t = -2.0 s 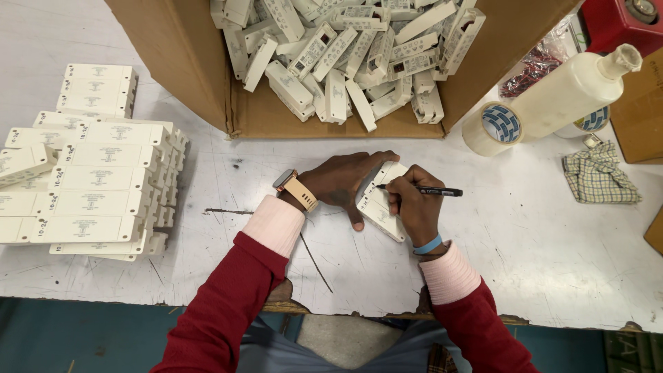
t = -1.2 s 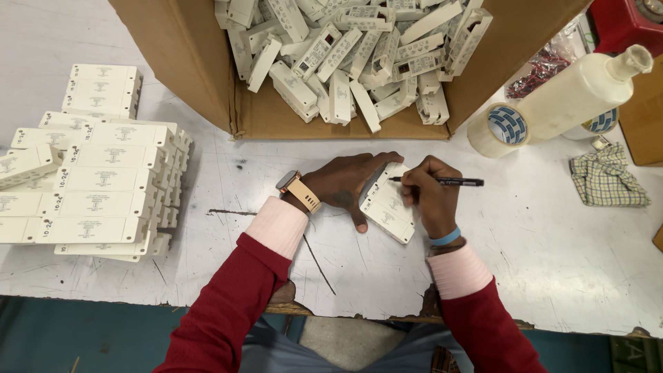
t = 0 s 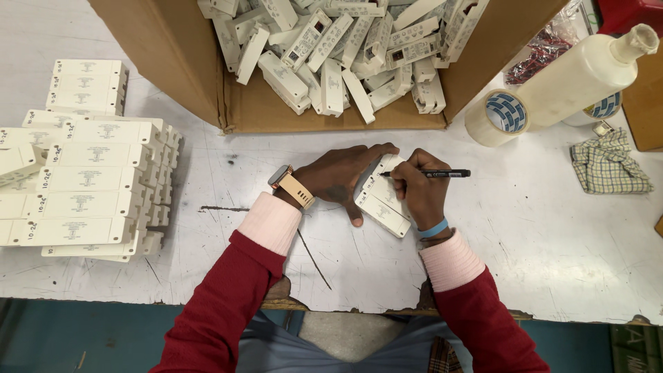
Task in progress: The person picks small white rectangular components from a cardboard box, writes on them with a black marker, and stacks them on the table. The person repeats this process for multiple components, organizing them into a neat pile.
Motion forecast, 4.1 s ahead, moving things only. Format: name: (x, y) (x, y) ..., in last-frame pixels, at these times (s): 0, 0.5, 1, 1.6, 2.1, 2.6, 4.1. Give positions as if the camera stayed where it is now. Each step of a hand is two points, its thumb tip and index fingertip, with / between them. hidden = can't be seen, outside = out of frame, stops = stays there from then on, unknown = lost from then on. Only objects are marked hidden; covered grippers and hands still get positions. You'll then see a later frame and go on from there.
black marker pen: (428, 173) (433, 174) (429, 173) (428, 172) (438, 158) stops
left hand: (353, 232)/(395, 149) (352, 230)/(393, 151) (352, 231)/(395, 150) (349, 232)/(393, 150) (351, 231)/(389, 135) stops
right hand: (399, 165)/(405, 177) (404, 165)/(409, 175) (401, 163)/(407, 176) (401, 162)/(407, 174) (410, 151)/(413, 161) (407, 153)/(411, 163) (411, 148)/(415, 160)

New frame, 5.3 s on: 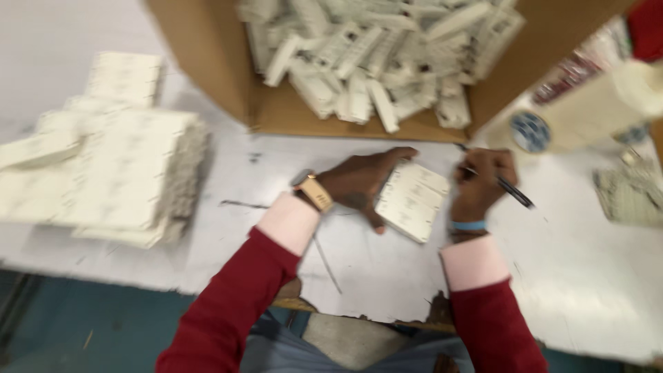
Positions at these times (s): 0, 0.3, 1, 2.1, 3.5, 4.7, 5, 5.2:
black marker pen: (497, 178) (508, 168) (481, 168) (476, 168) (466, 172) (416, 190) (425, 181) (485, 167)
set of three white components: (412, 201) (404, 175) (116, 162) (113, 174) stops
pair of white components: hidden hidden hidden hidden (393, 176) (393, 191) (398, 172) (439, 154)
left hand: (376, 234)/(413, 152) (383, 227)/(377, 122) (118, 235)/(65, 127) (344, 117)/(311, 52) (361, 184)/(360, 171) (375, 208)/(372, 154) (387, 197)/(388, 142) (393, 194)/(391, 134)
right hand: (481, 152)/(479, 163) (498, 145)/(501, 144) (464, 145)/(469, 145) (477, 133)/(450, 141) (429, 159)/(447, 140) (385, 212)/(398, 163) (401, 195)/(412, 160) (448, 159)/(448, 142)

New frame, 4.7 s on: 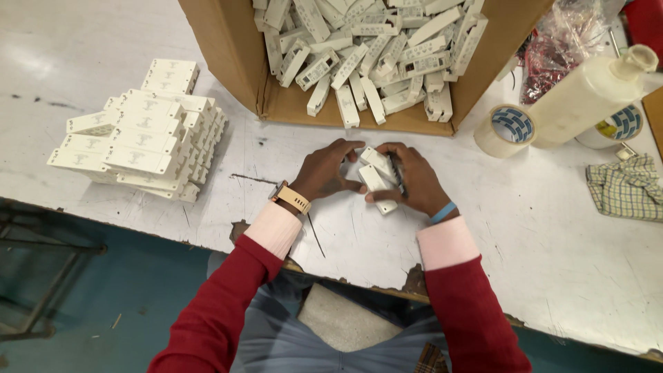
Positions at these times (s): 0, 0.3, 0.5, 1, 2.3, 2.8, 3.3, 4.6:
black marker pen: (399, 176) (408, 169) (460, 154) (421, 177) (400, 170) stops
pair of white components: (379, 178) (385, 162) (418, 143) (385, 162) (375, 178) stops
left hand: (364, 194)/(362, 146) (376, 185)/(378, 136) (379, 180)/(380, 130) (379, 188)/(384, 138) (360, 193)/(378, 159) stops
right hand: (370, 196)/(383, 152) (386, 182)/(396, 150) (425, 146)/(428, 133) (382, 181)/(398, 157) (374, 169)/(373, 169) (375, 169)/(377, 175) stops

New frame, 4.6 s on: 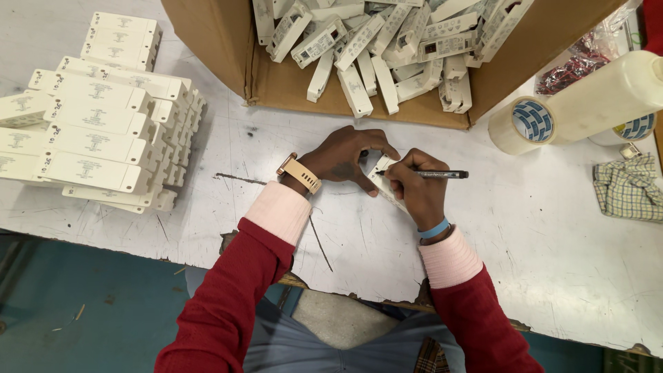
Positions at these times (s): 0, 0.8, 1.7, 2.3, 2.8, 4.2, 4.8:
black marker pen: (424, 174) (428, 171) (436, 166) (436, 164) (436, 164) (437, 164) (485, 158)
left hand: (370, 198)/(395, 159) (372, 197)/(395, 157) (371, 197)/(394, 159) (371, 197)/(394, 159) (372, 197)/(393, 157) (372, 198)/(394, 159) (359, 198)/(363, 145)
right hand: (393, 167)/(398, 177) (399, 164)/(403, 175) (406, 158)/(408, 168) (405, 156)/(408, 167) (405, 155)/(408, 166) (407, 155)/(409, 167) (465, 134)/(474, 135)

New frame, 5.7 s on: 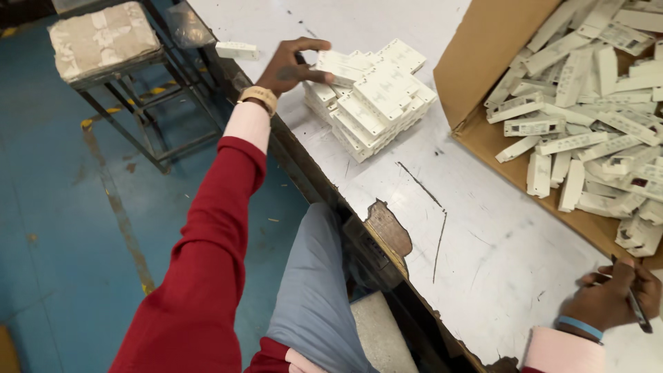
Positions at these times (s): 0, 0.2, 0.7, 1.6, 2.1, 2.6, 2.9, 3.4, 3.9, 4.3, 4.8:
black marker pen: (632, 295) (630, 297) (620, 264) (619, 274) (622, 290) (617, 285) (620, 288) (616, 286) (621, 292) stops
white rectangular component: (236, 50) (236, 50) (236, 50) (271, 81) (318, 83) (315, 85) hidden hidden hidden hidden hidden
left hand: (334, 79)/(329, 44) (329, 85)/(330, 45) (319, 86)/(292, 54) (267, 85)/(257, 72) (317, 71)/(300, 74) (314, 41)/(300, 72) (363, 35)/(352, 34) (357, 31)/(355, 38) (349, 26)/(351, 21) (511, 133)/(506, 134) (520, 158)/(516, 104)
right hand: (624, 262)/(620, 265) (623, 265)/(619, 268) (616, 261)/(608, 265) (609, 260)/(598, 266) (610, 255)/(598, 267) (605, 254)/(594, 259) (611, 255)/(598, 259) (609, 255)/(596, 259) (615, 257)/(601, 263) (617, 265)/(599, 268) (621, 263)/(600, 267)

